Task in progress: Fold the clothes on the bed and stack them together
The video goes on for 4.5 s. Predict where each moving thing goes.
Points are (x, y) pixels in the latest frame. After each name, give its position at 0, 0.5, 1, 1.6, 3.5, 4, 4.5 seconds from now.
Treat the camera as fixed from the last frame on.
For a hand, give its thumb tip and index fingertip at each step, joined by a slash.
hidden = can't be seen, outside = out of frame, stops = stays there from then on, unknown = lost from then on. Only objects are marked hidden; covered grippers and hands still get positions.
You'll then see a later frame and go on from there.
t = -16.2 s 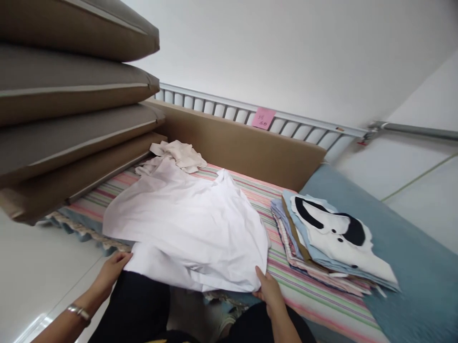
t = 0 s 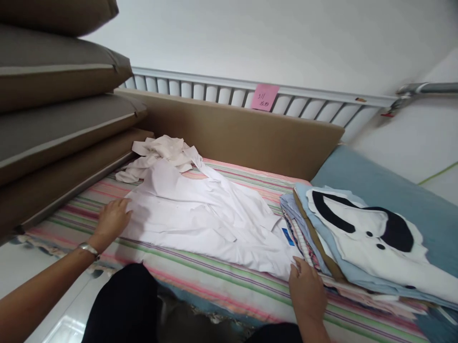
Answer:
left hand: (132, 209)/(131, 201) (207, 212)/(205, 207) (225, 161)/(219, 160) (196, 188)/(195, 178) (152, 242)/(159, 227) (123, 222)/(123, 211) (133, 226)/(132, 214)
right hand: (293, 262)/(292, 256) (269, 266)/(260, 262) (272, 264)/(261, 258) (270, 259)/(264, 251) unknown

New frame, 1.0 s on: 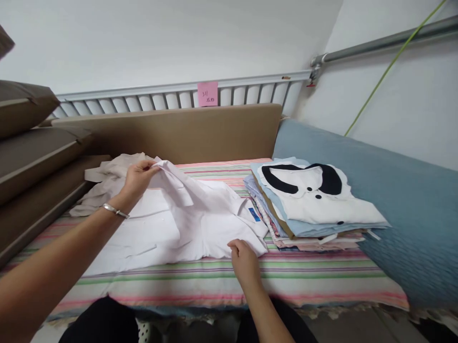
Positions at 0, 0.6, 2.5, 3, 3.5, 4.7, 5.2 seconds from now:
white long-sleeved shirt: (182, 219) (187, 226) (183, 222) (183, 222) (183, 222) (170, 223) (166, 219)
left hand: (162, 166)/(159, 167) (152, 199)/(150, 190) (113, 271)/(121, 252) (83, 261)/(81, 249) (96, 261)/(95, 248) (143, 141)/(145, 146) (105, 120)/(124, 122)
right hand: (236, 247)/(228, 245) (237, 243)/(234, 237) unknown

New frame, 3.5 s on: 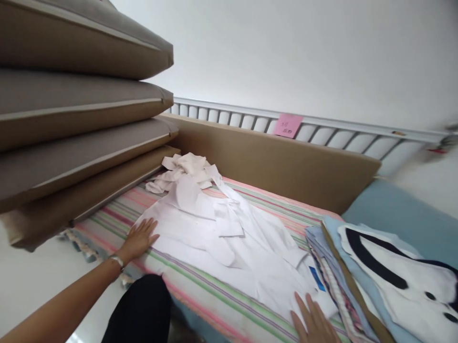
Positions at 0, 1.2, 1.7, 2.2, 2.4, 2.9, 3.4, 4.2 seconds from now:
white long-sleeved shirt: (233, 240) (239, 240) (247, 238) (230, 241) (225, 231) (222, 239) (222, 241) (225, 240)
left hand: (156, 235)/(157, 223) (245, 157)/(242, 161) (291, 154)/(296, 157) (185, 210)/(188, 211) (169, 199)/(169, 200) (157, 215)/(156, 217) (144, 227)/(150, 229) (155, 214)/(163, 215)

